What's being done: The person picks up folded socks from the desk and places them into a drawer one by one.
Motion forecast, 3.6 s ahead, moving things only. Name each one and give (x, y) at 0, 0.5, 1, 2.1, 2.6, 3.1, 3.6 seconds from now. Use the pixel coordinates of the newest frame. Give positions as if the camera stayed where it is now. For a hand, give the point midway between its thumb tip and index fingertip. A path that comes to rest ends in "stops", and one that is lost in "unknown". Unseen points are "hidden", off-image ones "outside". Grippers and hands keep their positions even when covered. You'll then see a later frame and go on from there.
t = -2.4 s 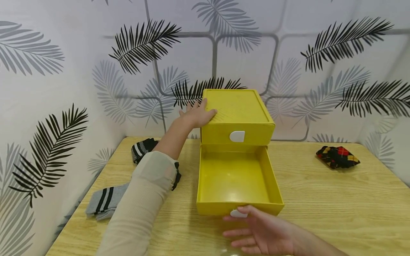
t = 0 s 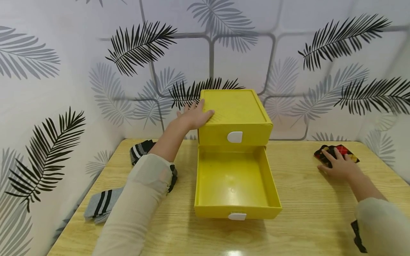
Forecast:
black, red and yellow argyle socks: (336, 155) (327, 163) (323, 167) (324, 171) (325, 173) (323, 174) hidden
right hand: (311, 154) (302, 164) (320, 162) (317, 166) (316, 169) (315, 169) unknown

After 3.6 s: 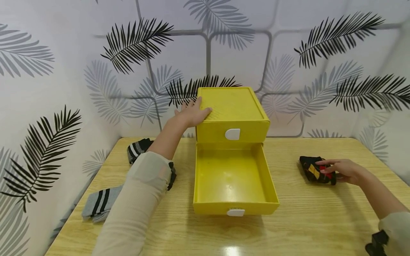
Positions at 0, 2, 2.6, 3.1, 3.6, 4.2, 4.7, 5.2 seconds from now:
black, red and yellow argyle socks: hidden (274, 163) (234, 172) (234, 180) (236, 183) stops

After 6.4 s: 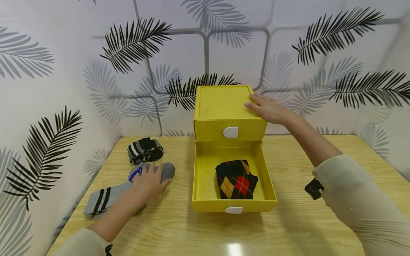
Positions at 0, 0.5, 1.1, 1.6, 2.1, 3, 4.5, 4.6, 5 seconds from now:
blue-gray socks with blue LC label: (156, 173) (163, 170) (173, 163) (172, 163) (174, 163) (172, 166) (167, 151) (169, 151) (192, 162)
left hand: (172, 167) (178, 173) (177, 166) (173, 161) (176, 160) (176, 160) (168, 146) (171, 148) (191, 156)

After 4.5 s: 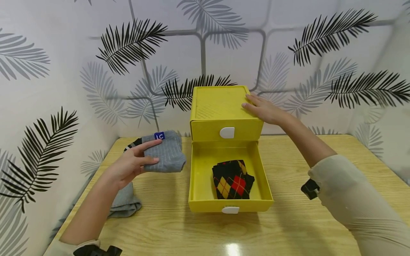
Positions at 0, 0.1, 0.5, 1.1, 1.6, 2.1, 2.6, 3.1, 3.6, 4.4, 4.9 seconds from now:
yellow plastic drawer with white handle: (229, 180) (229, 180) (229, 180) (229, 180) (229, 180) (229, 180) (229, 180) (229, 180) (229, 180) (228, 173) (227, 167)
blue-gray socks with blue LC label: (164, 152) (166, 153) (189, 164) (219, 175) (222, 175) (220, 176) (217, 176) stops
left hand: (165, 148) (168, 149) (188, 157) (215, 167) (218, 167) (210, 160) (210, 159) (240, 210) (239, 203) (236, 183) (235, 173)

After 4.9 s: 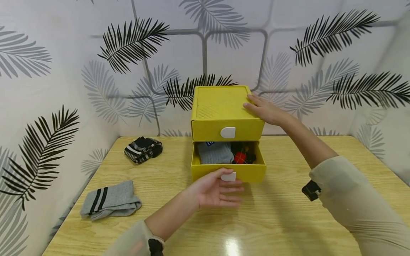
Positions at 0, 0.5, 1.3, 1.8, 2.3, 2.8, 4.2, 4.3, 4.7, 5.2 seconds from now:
yellow plastic drawer with white handle: (228, 166) (227, 158) (226, 152) stops
yellow plastic drawer with white handle: hidden hidden (239, 168) (239, 168) (225, 167) (224, 167) (226, 180) (227, 180) (228, 185) (228, 189)
left hand: (236, 173) (235, 162) (233, 152) (231, 158) (228, 166) (228, 167) (231, 188) (231, 190) (233, 199) (234, 207)

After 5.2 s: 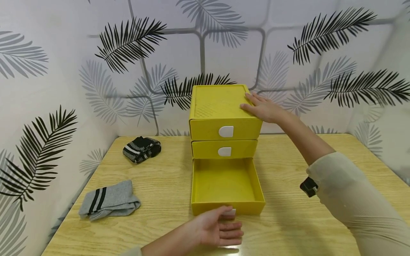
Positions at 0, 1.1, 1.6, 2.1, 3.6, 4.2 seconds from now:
light gray socks with two black stripes: (111, 199) (111, 199) (111, 199) (110, 198) (160, 175) (162, 174)
left hand: (233, 206) (216, 222) (161, 186) (138, 184) (162, 169) (164, 167)

